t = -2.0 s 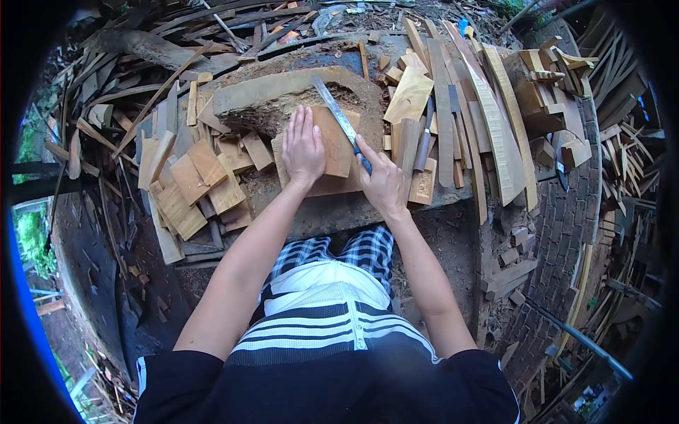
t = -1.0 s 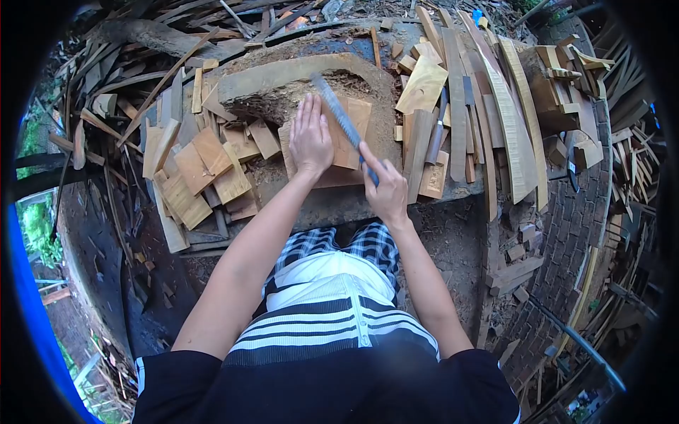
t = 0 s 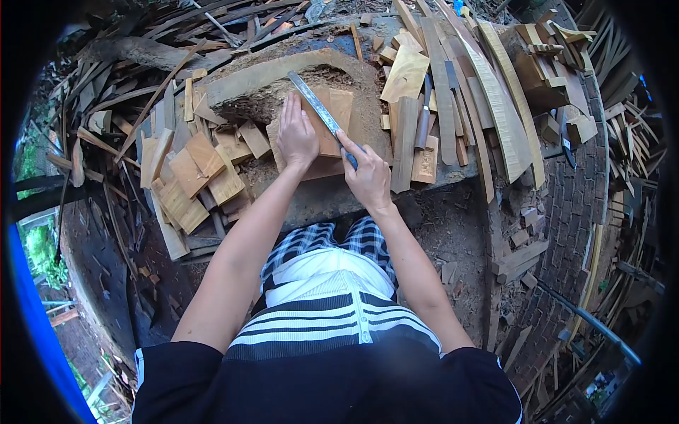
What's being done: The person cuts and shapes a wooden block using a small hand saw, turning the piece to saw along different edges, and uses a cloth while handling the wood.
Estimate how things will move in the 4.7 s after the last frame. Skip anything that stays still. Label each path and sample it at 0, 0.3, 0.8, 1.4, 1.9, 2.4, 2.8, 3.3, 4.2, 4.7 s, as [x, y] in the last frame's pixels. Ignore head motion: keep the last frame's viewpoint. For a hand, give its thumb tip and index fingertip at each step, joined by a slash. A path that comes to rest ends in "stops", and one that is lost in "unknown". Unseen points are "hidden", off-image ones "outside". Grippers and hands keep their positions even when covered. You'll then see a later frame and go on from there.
narrow metal hand saw: [320, 111] [330, 105] [341, 74] [329, 109] [332, 100] [335, 82] [329, 84] [327, 81] [325, 88] [319, 119]
blue cloth: [351, 160] [358, 154] [363, 120] [359, 162] [361, 152] [357, 126] [356, 128] [353, 121] [353, 132] [351, 169]
right hand: [344, 156]/[340, 134] [352, 149]/[346, 126] [356, 118]/[354, 97] [354, 153]/[349, 130] [355, 148]/[348, 126] [353, 121]/[349, 99] [351, 123]/[346, 102] [349, 121]/[343, 99] [346, 127]/[342, 107] [345, 165]/[339, 141]

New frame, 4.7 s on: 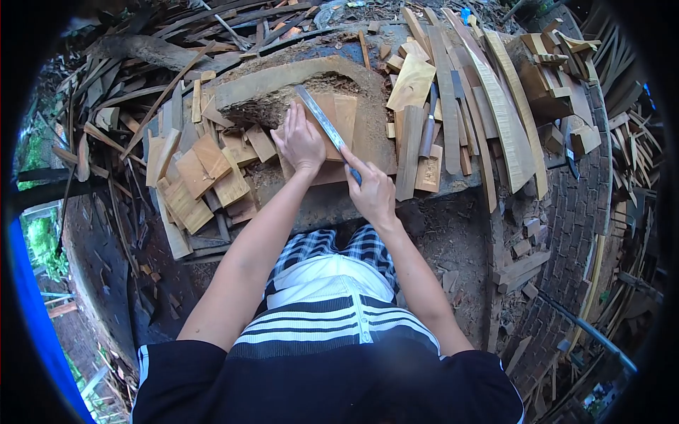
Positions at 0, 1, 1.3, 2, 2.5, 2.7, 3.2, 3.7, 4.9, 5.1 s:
thick wooden block: [328, 126] [324, 110] [328, 111] [325, 110] [326, 109] [325, 111] [325, 109] [325, 109] [336, 128] [336, 127]
narrow metal hand saw: [326, 126] [344, 99] [352, 103] [343, 92] [334, 115] [355, 83] [343, 92] [337, 106] [404, 125] [399, 128]
blue cloth: [355, 176] [361, 143] [374, 150] [360, 137] [360, 165] [371, 124] [362, 134] [361, 153] [397, 179] [395, 181]
left hand: [307, 120]/[299, 102] [319, 113]/[303, 99] [317, 108]/[308, 89] [312, 112]/[300, 99] [313, 111]/[300, 99] [313, 111]/[301, 98] [312, 111]/[300, 98] [313, 111]/[301, 97] [342, 155]/[350, 93] unknown
right hand: [349, 172]/[344, 149] [352, 138]/[361, 121] [366, 143]/[367, 121] [360, 133]/[360, 108] [355, 163]/[350, 139] [367, 124]/[366, 101] [360, 126]/[358, 102] [355, 151]/[351, 127] [403, 159]/[409, 149] [398, 162]/[405, 150]

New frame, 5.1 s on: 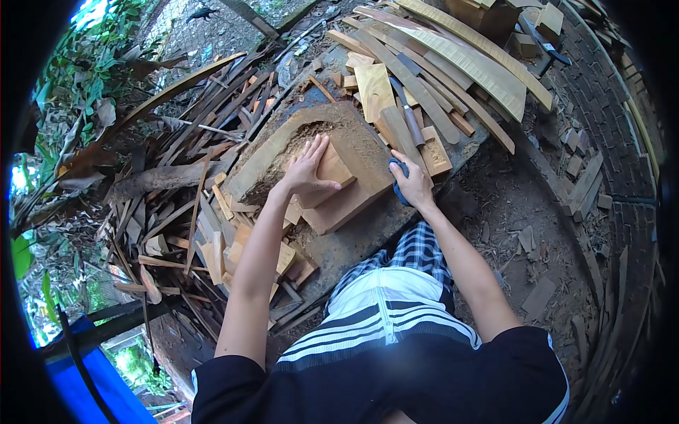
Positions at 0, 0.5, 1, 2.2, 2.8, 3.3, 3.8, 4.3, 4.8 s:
narrow metal hand saw: [376, 137] [351, 147] [326, 142] [324, 137] [329, 126] [323, 139] [334, 128] [347, 133] [362, 140]
blue cloth: [400, 182] [383, 185] [365, 179] [354, 158] [360, 164] [358, 186] [355, 170] [365, 174] [386, 175]
right hand: [392, 165]/[393, 151] [373, 170]/[372, 154] [355, 172]/[349, 153] [350, 159]/[341, 145] [349, 152]/[343, 137] [348, 170]/[341, 152] [346, 150]/[343, 134] [356, 149]/[353, 137] [372, 154]/[369, 143]

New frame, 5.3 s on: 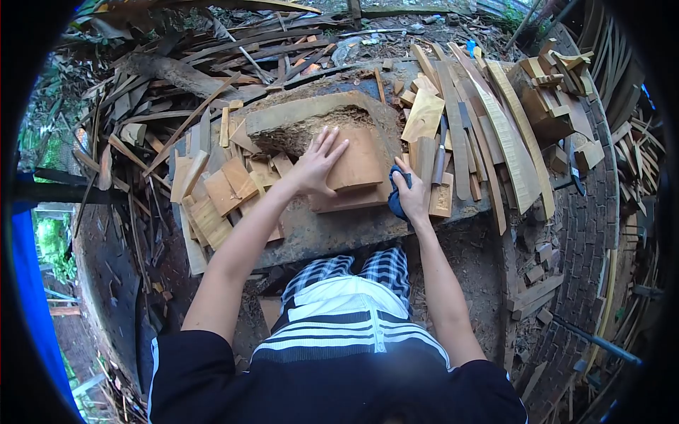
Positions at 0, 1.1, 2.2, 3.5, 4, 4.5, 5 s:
thick wooden block: [349, 160] [346, 155] [340, 150] [356, 160] [379, 154] [358, 147] [348, 157]
narrow metal hand saw: [392, 152] [350, 142] [360, 140] [389, 163] [401, 173] [416, 159] [383, 150]
blue cloth: [398, 194] [372, 185] [376, 187] [379, 206] [395, 208] [410, 203] [391, 209]
left hand: [331, 194]/[347, 139] [320, 145]/[315, 130] [332, 145]/[309, 132] [360, 156]/[331, 128] [382, 159]/[375, 130] [343, 170]/[371, 163] [339, 196]/[358, 168]
right hand: [397, 172]/[398, 158] [367, 183]/[364, 162] [373, 179]/[373, 162] [386, 177]/[380, 174] [401, 182]/[399, 176] [419, 178]/[416, 171] [391, 190]/[395, 174]

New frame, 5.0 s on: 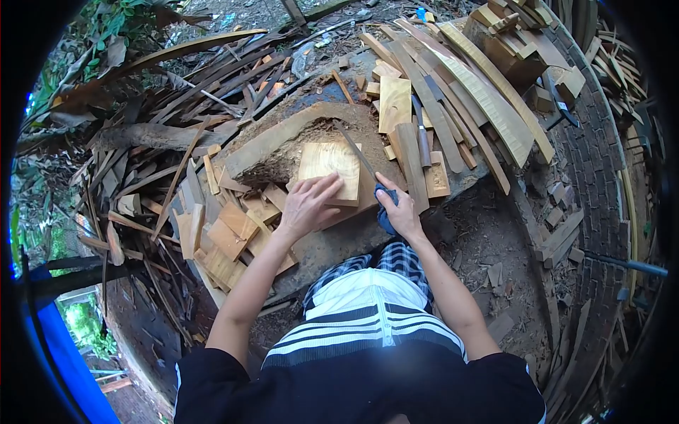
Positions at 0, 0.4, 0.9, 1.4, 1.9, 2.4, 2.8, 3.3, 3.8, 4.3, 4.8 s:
narrow metal hand saw: [360, 155] [343, 168] [343, 146] [353, 137] [355, 157] [376, 177] [302, 185] [293, 213] [278, 186] [286, 208] [329, 145]
blue cloth: [385, 210] [374, 205] [370, 181] [377, 171] [383, 195] [388, 215] [353, 207] [335, 211] [318, 186] [325, 208] [367, 172]
left hand: [332, 212]/[341, 181] [341, 206]/[326, 158] [340, 206]/[327, 157] [341, 215]/[288, 194] [335, 213]/[281, 183] [335, 197]/[298, 173] [336, 209]/[307, 201] [334, 208]/[306, 204] [333, 207]/[306, 202] [337, 210]/[310, 203] [343, 194]/[308, 198]
right hand: [379, 191]/[379, 173] [370, 203]/[365, 181] [364, 179]/[362, 160] [360, 149]/[362, 141] [369, 177]/[373, 167] [377, 196]/[383, 186] [348, 204]/[331, 184] [335, 217]/[316, 209] [319, 188]/[299, 180] [325, 208]/[302, 200] [342, 157]/[344, 143]

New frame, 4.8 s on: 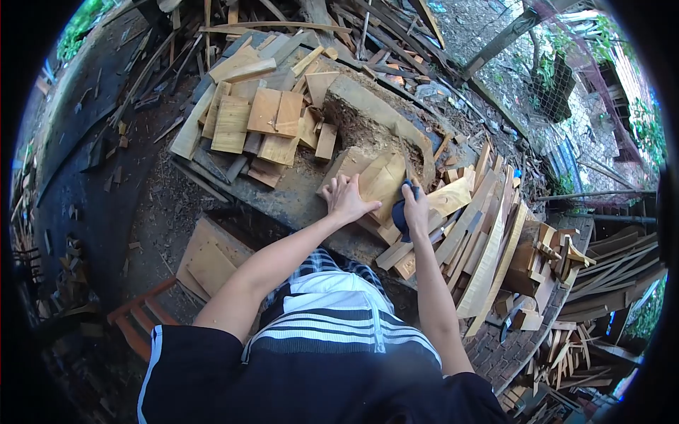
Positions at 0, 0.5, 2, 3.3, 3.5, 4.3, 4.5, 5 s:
thick wooden block: [381, 184] [397, 157] [421, 151] [415, 145] [413, 144] [415, 143] [420, 149] [418, 149]
narrow metal hand saw: [407, 170] [429, 139] [435, 137] [431, 136] [433, 131] [428, 133] [440, 133] [436, 136]
blue cloth: [401, 212] [415, 200] [419, 201] [412, 203] [411, 189] [409, 199] [419, 184] [420, 193]
left hand: [378, 205]/[354, 174] [387, 180]/[380, 142] [419, 169]/[411, 135] [410, 165]/[402, 131] [409, 162]/[400, 129] [411, 160]/[403, 129] [412, 167]/[407, 134] [411, 165]/[407, 132]
right hand: [405, 186]/[413, 180] [424, 184]/[433, 168] [430, 178]/[431, 161] [419, 182]/[425, 162] [425, 164]/[429, 149] [421, 177]/[423, 157] [432, 164]/[433, 150] [430, 172]/[430, 156]

